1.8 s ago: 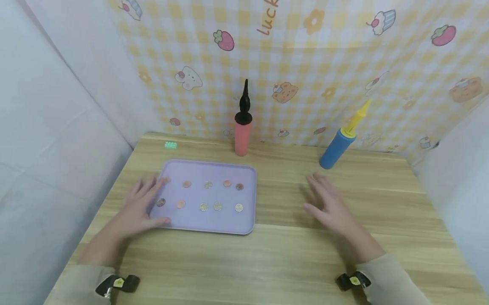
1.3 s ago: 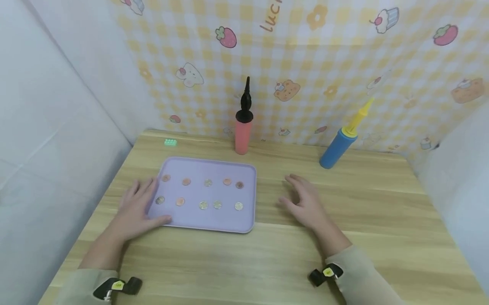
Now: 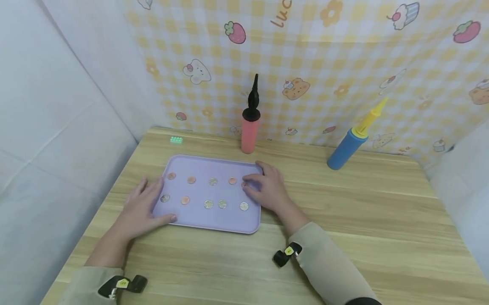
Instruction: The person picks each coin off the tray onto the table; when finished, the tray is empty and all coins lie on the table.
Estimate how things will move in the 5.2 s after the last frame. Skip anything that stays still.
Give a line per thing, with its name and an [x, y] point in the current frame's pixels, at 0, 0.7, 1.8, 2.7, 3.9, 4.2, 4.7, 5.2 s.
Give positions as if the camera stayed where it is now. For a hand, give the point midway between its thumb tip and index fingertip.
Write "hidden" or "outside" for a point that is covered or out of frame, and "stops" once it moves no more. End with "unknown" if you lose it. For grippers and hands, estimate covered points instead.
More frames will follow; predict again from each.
dark copper coin: [244, 185] [244, 184] [242, 185] [248, 180] [265, 178] [275, 179] [281, 183] [278, 183]
right hand: [241, 184] [241, 185] [239, 187] [242, 180] [258, 178] [268, 179] [275, 184] [274, 184]

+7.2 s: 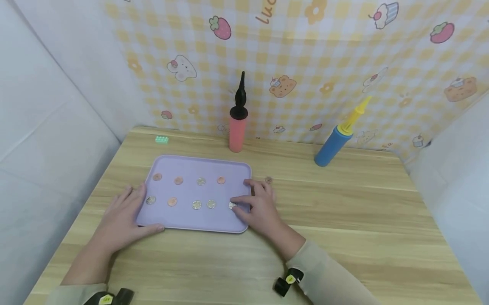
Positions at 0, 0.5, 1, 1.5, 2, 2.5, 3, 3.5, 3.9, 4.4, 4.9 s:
silver coin: [232, 205] [232, 208] [232, 209] [232, 210] [232, 208] [234, 206] [236, 207] [250, 204] [269, 200] stops
right hand: [229, 206] [229, 210] [230, 211] [231, 212] [228, 212] [229, 208] [230, 210] [245, 208] [263, 204] stops

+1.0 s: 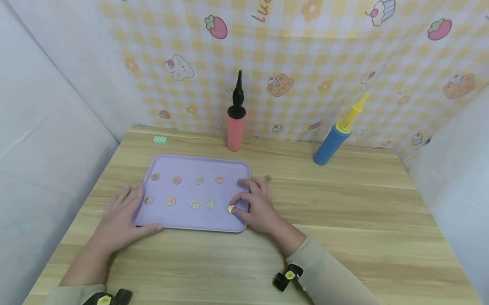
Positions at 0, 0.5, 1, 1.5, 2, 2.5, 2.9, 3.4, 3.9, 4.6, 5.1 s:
silver coin: [231, 208] [231, 210] [230, 208] [233, 206] [234, 207] [249, 204] [267, 200] stops
right hand: [229, 210] [230, 212] [227, 212] [227, 208] [229, 210] [243, 207] [262, 203] [262, 204] [262, 203] [262, 203] [256, 198]

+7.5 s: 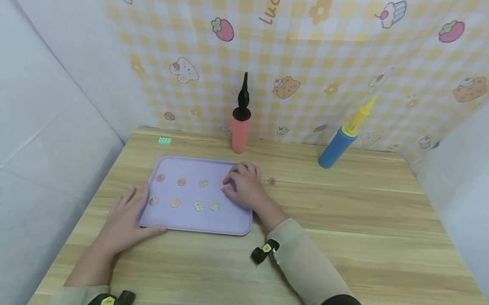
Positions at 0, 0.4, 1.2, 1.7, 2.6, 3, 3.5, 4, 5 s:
shiny copper coin: [224, 186] [223, 187] [221, 187] [225, 181] [239, 183] [254, 183] [275, 182] [289, 180] [292, 181]
right hand: [220, 187] [219, 189] [217, 191] [221, 181] [233, 185] [249, 185] [269, 183] [284, 182] [290, 184]

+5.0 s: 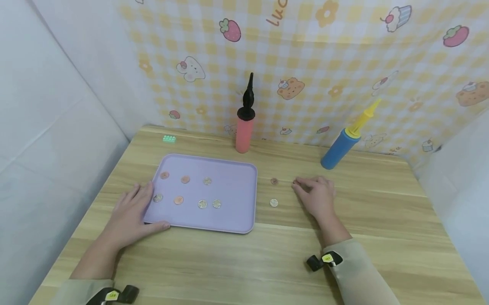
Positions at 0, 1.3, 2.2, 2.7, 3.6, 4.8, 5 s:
right hand: [293, 184] [292, 179] [230, 196] [214, 205] [218, 211] [217, 206] [217, 204]

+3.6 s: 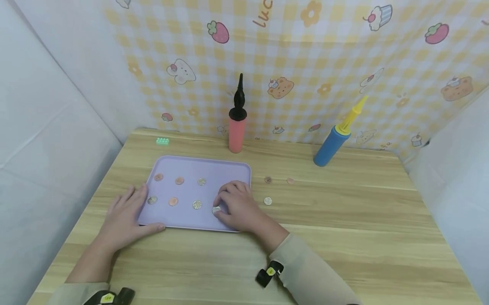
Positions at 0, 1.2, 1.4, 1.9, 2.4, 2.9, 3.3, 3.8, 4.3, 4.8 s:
silver coin: [216, 209] [217, 204] [218, 202] [218, 205] [221, 206] [236, 211] [259, 210] [283, 205] [293, 200] [291, 201]
right hand: [212, 211] [211, 206] [211, 204] [211, 208] [215, 209] [230, 213] [253, 212] [276, 208] [288, 202] [287, 204]

